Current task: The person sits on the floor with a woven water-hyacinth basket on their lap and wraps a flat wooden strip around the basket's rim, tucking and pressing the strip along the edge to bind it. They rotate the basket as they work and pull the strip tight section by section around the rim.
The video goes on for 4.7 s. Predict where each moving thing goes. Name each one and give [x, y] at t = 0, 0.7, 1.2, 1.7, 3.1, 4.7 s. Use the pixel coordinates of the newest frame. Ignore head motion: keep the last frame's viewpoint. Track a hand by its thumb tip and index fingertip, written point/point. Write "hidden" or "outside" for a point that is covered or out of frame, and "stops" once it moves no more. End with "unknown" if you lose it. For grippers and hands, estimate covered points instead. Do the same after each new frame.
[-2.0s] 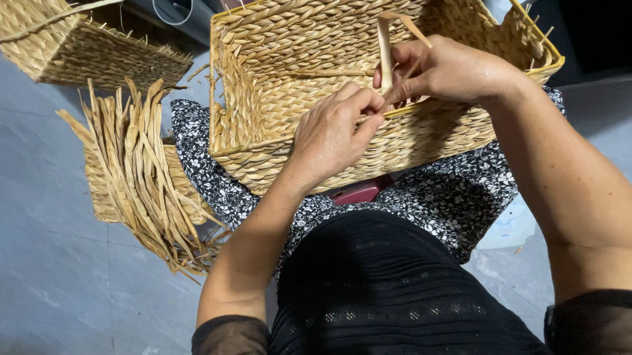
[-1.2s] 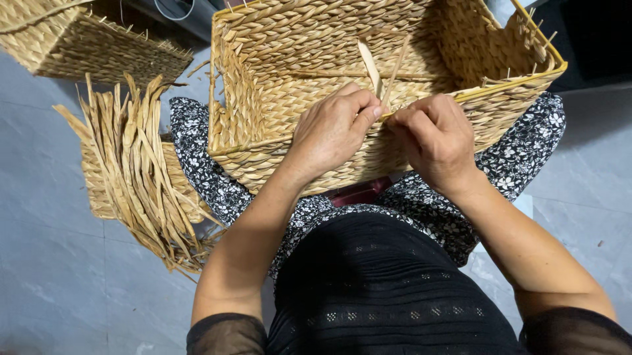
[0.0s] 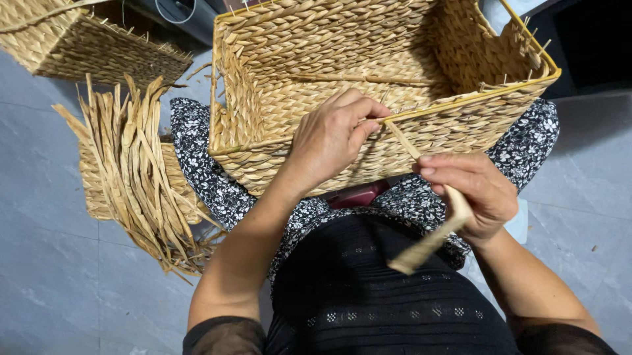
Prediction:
flat tan binding strip: [456, 202] [389, 39] [406, 44] [401, 53] [403, 199] [420, 51]
left hand: [380, 128]/[381, 121] [382, 107]/[374, 112] [381, 114]/[371, 113] [382, 123]/[371, 108] [379, 111]/[370, 117] [395, 117]/[383, 117]

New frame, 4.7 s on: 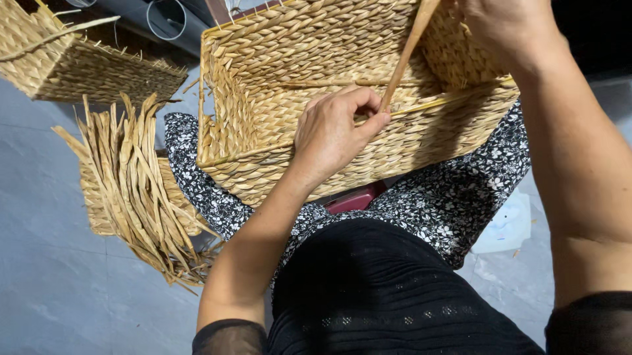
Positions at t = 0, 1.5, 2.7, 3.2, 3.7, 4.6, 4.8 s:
large woven basket with yellow wire rim: [355, 94] [352, 93] [350, 93] [347, 93] [350, 97] [350, 102] [348, 110]
flat tan binding strip: [410, 49] [383, 81] [471, 172] [365, 50] [395, 46] [369, 70] [365, 83]
left hand: [390, 115]/[378, 115] [374, 110]/[366, 113] [374, 125]/[373, 116] [377, 116]/[369, 113] [378, 113]/[367, 114] [376, 128]/[358, 110] [376, 131]/[364, 117]

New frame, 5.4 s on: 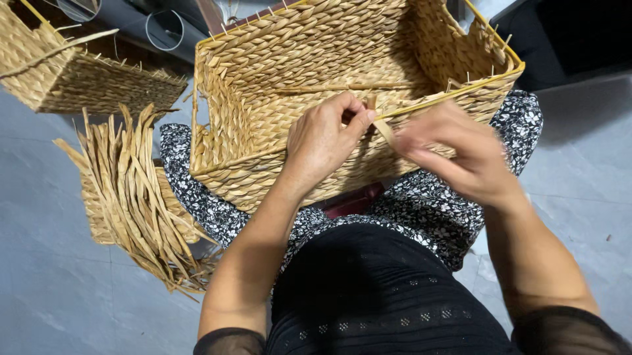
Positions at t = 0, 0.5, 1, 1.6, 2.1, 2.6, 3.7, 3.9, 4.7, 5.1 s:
large woven basket with yellow wire rim: [346, 97] [346, 98] [345, 99] [339, 88] [334, 97] [284, 106] [309, 108] [309, 105] [299, 116] [296, 116]
flat tan binding strip: [386, 132] [414, 178] [418, 144] [373, 29] [351, 38] [338, 47] [352, 54] [352, 58] [334, 76] [332, 74]
small woven box: [134, 202] [134, 202] [134, 202] [134, 202] [134, 202] [134, 202] [144, 191] [139, 194] [111, 207] [116, 214]
bundle of dried water-hyacinth strands: [133, 199] [133, 199] [133, 199] [133, 199] [133, 199] [133, 199] [138, 193] [134, 191] [110, 205] [112, 213]
left hand: [374, 112]/[361, 116] [375, 110]/[362, 112] [373, 118]/[380, 115] [381, 77]/[386, 86] [379, 71]/[379, 63] [345, 87]/[335, 76] [29, 222]/[18, 226] [21, 226]/[13, 220] [17, 220]/outside [101, 177]/[97, 173]
right hand: [419, 158]/[421, 153] [395, 151]/[390, 141] [415, 138]/[404, 135] [489, 54]/[464, 35] [434, 61]/[427, 35] [319, 61]/[316, 37] [345, 73]/[350, 70] [347, 78]/[352, 73] [334, 101]/[340, 99] [329, 102]/[332, 99]

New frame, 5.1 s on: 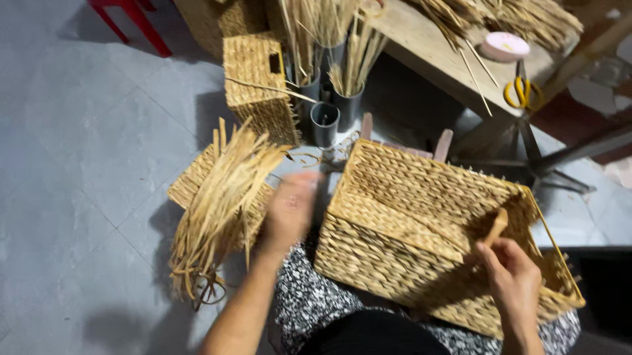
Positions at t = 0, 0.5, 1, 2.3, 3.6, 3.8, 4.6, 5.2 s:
large woven basket with yellow wire rim: [439, 235] [445, 251] [441, 256] [447, 252] [447, 252] [453, 251] [446, 250] [445, 256]
flat tan binding strip: [497, 227] [526, 228] [492, 248] [472, 259] [471, 335] [486, 310] [482, 237] [485, 259]
left hand: [309, 188]/[314, 185] [456, 283]/[450, 272] [458, 287]/[452, 279] [462, 289]/[455, 278] [461, 276]/[450, 274] [461, 282]/[460, 275] [467, 287]/[456, 278] [465, 291]/[456, 282]
right hand: [482, 244]/[481, 243] [508, 243]/[508, 235] [516, 227]/[515, 219] [475, 252]/[467, 254] [470, 317]/[475, 307] [505, 334]/[503, 328] [488, 218]/[495, 212] [496, 243]/[487, 245]

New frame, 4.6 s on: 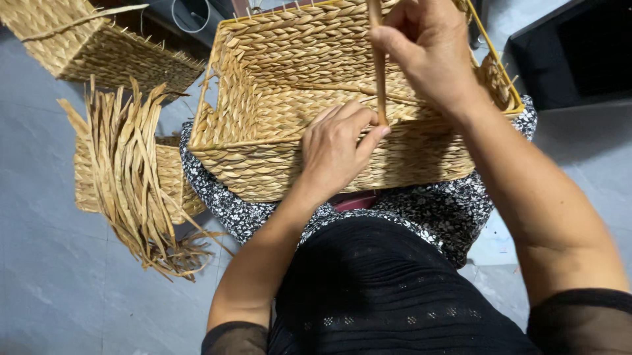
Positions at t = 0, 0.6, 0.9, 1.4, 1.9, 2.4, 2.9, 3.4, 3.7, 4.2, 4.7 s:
flat tan binding strip: [379, 59] [398, 85] [393, 86] [385, 102] [387, 110] [397, 197] [443, 207] [378, 65] [406, 82] [405, 91] [397, 104]
left hand: [387, 131]/[374, 127] [389, 135]/[377, 130] [386, 138]/[372, 124] [381, 130]/[370, 128] [379, 129]/[370, 129] [384, 126]/[372, 129] [381, 141]/[388, 129] [387, 124]/[378, 125] [393, 136]/[384, 127] [398, 139]/[390, 129] [388, 139]/[378, 127]
right hand: [375, 28]/[382, 13] [402, 57]/[396, 66] [400, 64]/[397, 75] [389, 93]/[383, 91] [391, 162]/[400, 153] [394, 165]/[384, 156] [411, 184]/[405, 170] [387, 53]/[375, 37] [421, 57]/[418, 52] [413, 64]/[410, 62] [401, 100]/[401, 92]

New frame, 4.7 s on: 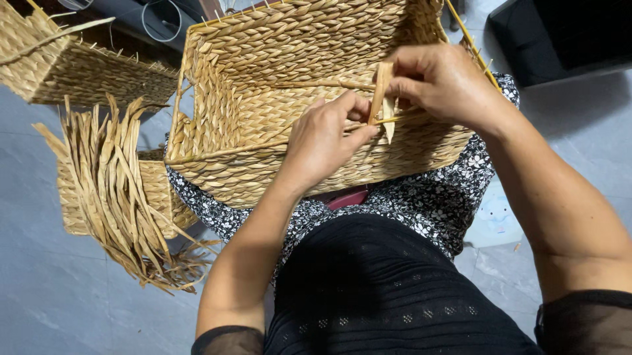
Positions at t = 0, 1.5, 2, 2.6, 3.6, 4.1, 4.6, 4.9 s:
flat tan binding strip: [382, 91] [443, 159] [411, 109] [388, 77] [386, 86] [383, 94] [383, 100] [381, 101]
left hand: [377, 127]/[366, 117] [371, 126]/[372, 118] [371, 128]/[379, 110] [383, 120]/[373, 114] [380, 125]/[367, 118] [376, 131]/[362, 116] [378, 116]/[369, 117] [377, 115]/[366, 120]
right hand: [386, 86]/[385, 78] [420, 154]/[414, 143] [399, 106]/[392, 94] [397, 54]/[393, 41] [391, 62]/[385, 62] [385, 70]/[381, 73] [406, 88]/[405, 70] [392, 133]/[395, 125]

